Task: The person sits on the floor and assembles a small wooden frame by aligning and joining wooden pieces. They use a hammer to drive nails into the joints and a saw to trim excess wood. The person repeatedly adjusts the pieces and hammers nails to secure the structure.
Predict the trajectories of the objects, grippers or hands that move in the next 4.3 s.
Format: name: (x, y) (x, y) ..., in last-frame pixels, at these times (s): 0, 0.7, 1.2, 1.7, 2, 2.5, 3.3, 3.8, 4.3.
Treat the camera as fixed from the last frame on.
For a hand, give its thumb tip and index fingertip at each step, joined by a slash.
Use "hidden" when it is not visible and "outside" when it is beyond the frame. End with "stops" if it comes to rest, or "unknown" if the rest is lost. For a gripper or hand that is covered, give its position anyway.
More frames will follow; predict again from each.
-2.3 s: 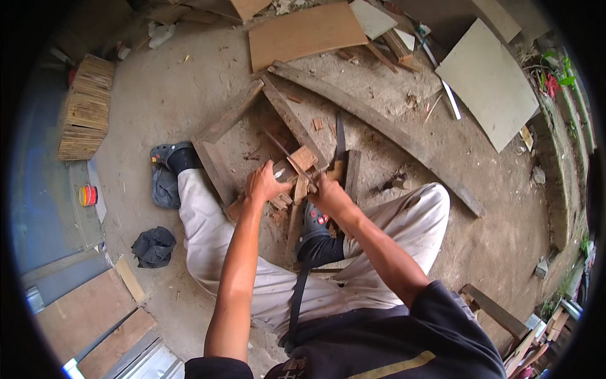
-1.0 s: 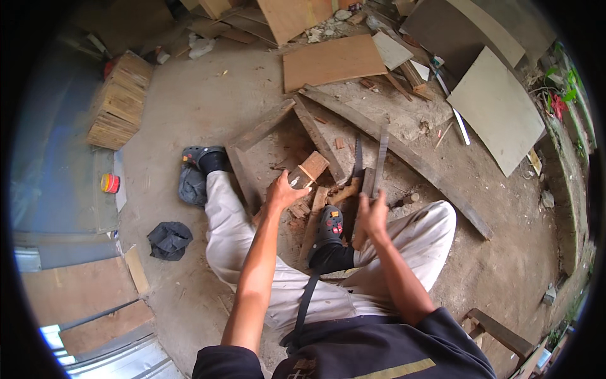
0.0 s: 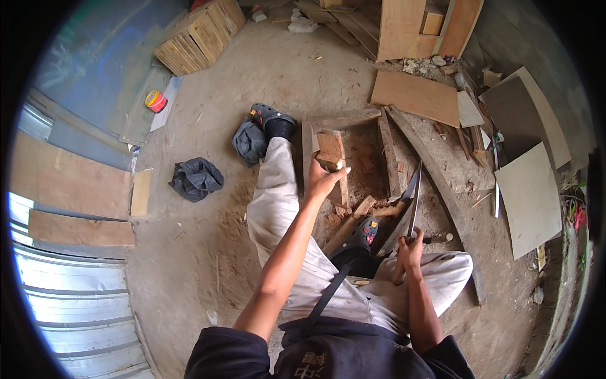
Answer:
short wooden rail with tenon ends: (332, 167) (329, 182) (336, 202) (360, 213) (353, 210) (347, 180) (355, 178) stops
machete with wooden handle: (412, 225) (410, 221) (403, 220) (412, 202) (417, 202) (411, 238) (394, 212) (382, 205) (381, 207)
left hand: (349, 170)/(333, 153) (302, 147)/(300, 157) (304, 176)/(313, 186) (328, 203)/(344, 204) (322, 208)/(332, 209) (331, 170)/(328, 175) (365, 187)/(352, 178) (356, 190)/(357, 170) (353, 185)/(356, 169)
right hand: (400, 236)/(412, 228) (400, 236)/(411, 227) (391, 225)/(390, 226) (379, 222)/(393, 213) (389, 211)/(397, 206) (407, 241)/(403, 244) (388, 216)/(390, 221) (379, 216)/(382, 222) (378, 217)/(380, 222)

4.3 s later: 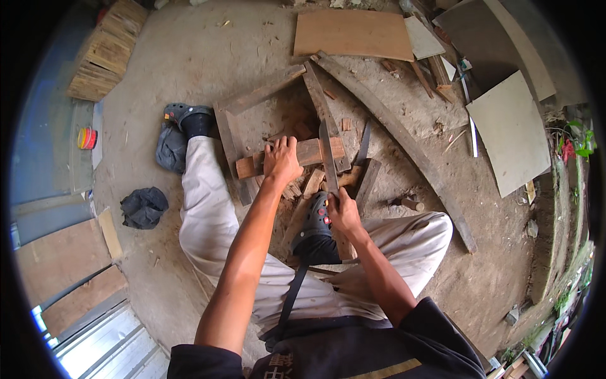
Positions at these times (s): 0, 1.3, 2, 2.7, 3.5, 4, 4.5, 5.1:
machete with wooden handle: (331, 182) (348, 178) (331, 173) (331, 170) (351, 169) (348, 175) (342, 176) (355, 169)
right hand: (330, 195)/(335, 198) (339, 188)/(338, 194) (328, 180)/(330, 185) (330, 175)/(332, 181) (343, 177)/(340, 182) (334, 181)/(334, 190) (341, 175)/(339, 183) (350, 174)/(347, 183)

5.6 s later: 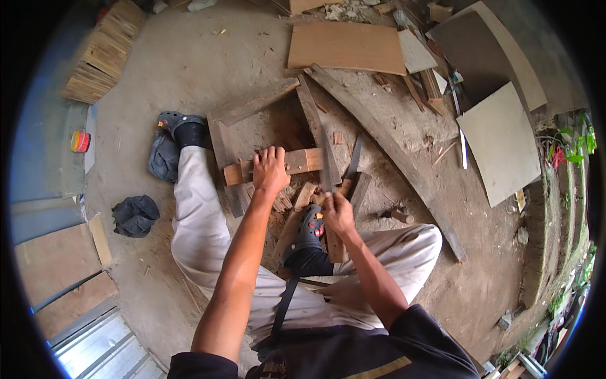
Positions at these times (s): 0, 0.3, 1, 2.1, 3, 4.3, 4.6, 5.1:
short wooden rail with tenon ends: (279, 165) (280, 164) (273, 197) (295, 225) (296, 232) (344, 219) (384, 203) (435, 178)
machete with wooden handle: (329, 188) (331, 190) (368, 215) (336, 254) stops
U-shaped wooden leg frame: (257, 99) (257, 99) (257, 99) (257, 99) (257, 99) (245, 101) (249, 86) (303, 106)
left hand: (284, 172)/(279, 153) (283, 172)/(279, 154) (272, 182)/(284, 182) (288, 208)/(297, 209) (292, 215)/(301, 218) (227, 161)/(211, 160) (213, 158)/(191, 154) (226, 133)/(205, 121)
right hand: (325, 193)/(324, 202) (327, 192)/(325, 199) (363, 203)/(370, 202) (310, 242)/(305, 240) (311, 249)/(306, 242) (338, 229)/(337, 223) (383, 210)/(380, 200) (423, 195)/(410, 175)

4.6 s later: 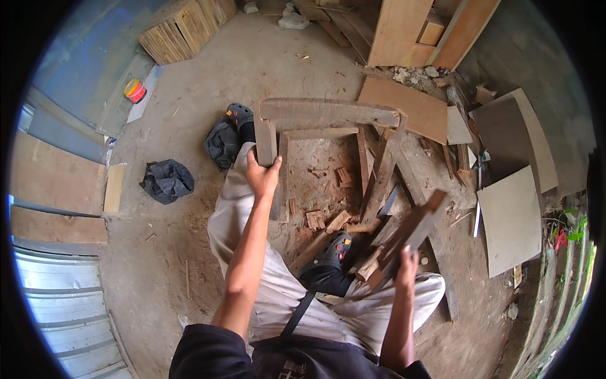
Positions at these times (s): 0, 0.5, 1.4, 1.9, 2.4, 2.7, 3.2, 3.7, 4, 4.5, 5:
short wooden rail with tenon ends: (408, 241) (457, 219) (408, 244) (416, 258) (382, 268) (359, 226) (336, 135) (330, 138) (328, 138) (346, 142) (327, 140)
U-shaped wooden leg frame: (329, 112) (369, 144) (338, 186) (329, 173) (297, 203) (293, 204) (293, 205) (296, 209) (295, 207) (297, 206) (291, 204)
left hand: (277, 158)/(260, 146) (307, 139)/(292, 123) (296, 161)/(291, 152) (309, 129)/(318, 133) (298, 157)/(308, 163) (282, 155)/(296, 163) (280, 157)/(282, 160) (275, 146)/(277, 160) (277, 115)/(282, 126) (284, 116)/(289, 124) (286, 117)/(283, 124)
right hand: (408, 245)/(404, 240) (447, 229)/(438, 216) (392, 255)/(399, 243) (400, 267)/(413, 257) (367, 281)/(377, 266) (351, 260)/(376, 232) (363, 163)/(363, 120) (358, 160)/(348, 119) (358, 162)/(349, 120) (387, 114)/(385, 100) (352, 163)/(355, 123)

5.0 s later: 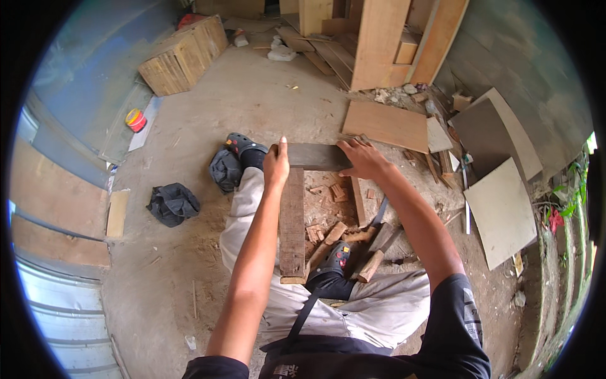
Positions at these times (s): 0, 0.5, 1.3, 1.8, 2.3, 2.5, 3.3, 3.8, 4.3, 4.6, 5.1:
short wooden rail with tenon ends: (320, 157) (367, 155) (358, 241) (354, 269) (363, 267) (359, 235) (360, 175) (353, 246) (331, 261) stops
U-shaped wooden leg frame: (293, 216) (294, 216) (290, 217) (307, 209) (323, 207) (320, 213) (304, 216) (276, 218) (280, 215) stops
U-shaped wooden leg frame with white stripe: (358, 199) (358, 199) (358, 199) (358, 199) (358, 199) (358, 199) (358, 199) (358, 199) (358, 199) (313, 156) (314, 146)
left hand: (285, 139)/(281, 146) (299, 165)/(278, 157) (279, 230)/(289, 223) (283, 232)/(300, 223) (297, 220)/(320, 221) (300, 212)/(313, 217) (295, 223)/(301, 221) (266, 227)/(265, 224) (291, 227)/(272, 220) (294, 232)/(276, 223) (295, 228)/(277, 223)
right hand: (343, 175)/(343, 141) (377, 141)/(360, 153) (372, 237)/(361, 232) (355, 271)/(363, 265) (370, 267)/(373, 261) (365, 234)/(370, 230) (370, 173)/(364, 176) (351, 248)/(355, 248) (339, 224)/(347, 219) (346, 183)/(361, 177) (350, 175)/(361, 169)

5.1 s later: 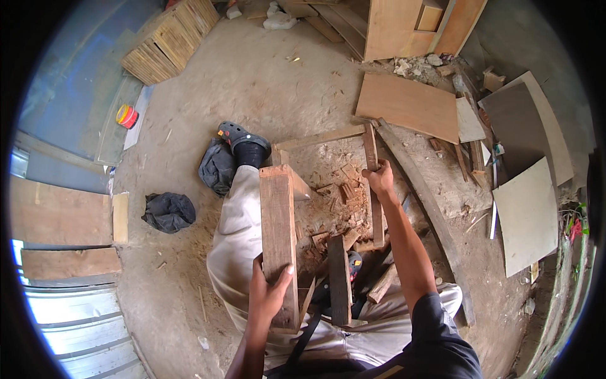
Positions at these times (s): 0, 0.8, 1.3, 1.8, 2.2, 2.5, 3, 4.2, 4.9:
short wooden rail with tenon ends: (339, 280) (339, 280) (339, 280) (339, 280) (339, 280) (339, 280) (339, 280) (341, 270) (355, 221)
U-shaped wooden leg frame: (278, 244) (259, 202) (275, 160) (290, 148) (282, 149) (283, 148) (282, 147) (284, 146) (286, 144)
U-shaped wooden leg frame with white stripe: (320, 137) (380, 126) (389, 152) (380, 150) (395, 139) (397, 138) (403, 145) (398, 141) (398, 141)
left hand: (291, 266)/(272, 254) (266, 208)/(274, 210) (283, 152)/(285, 164) (299, 146)/(289, 152) (290, 146)/(283, 153) (289, 145)/(284, 151) (280, 161)/(270, 158) (308, 254)/(312, 253) (255, 182)/(268, 176)
right hand: (364, 171)/(378, 162) (391, 181)/(426, 181) (371, 214)/(409, 204) (375, 154)/(403, 142) (383, 143)/(399, 140) (382, 144)/(403, 139) (406, 141)/(412, 141) (336, 294)/(358, 273) (423, 256)/(409, 201)

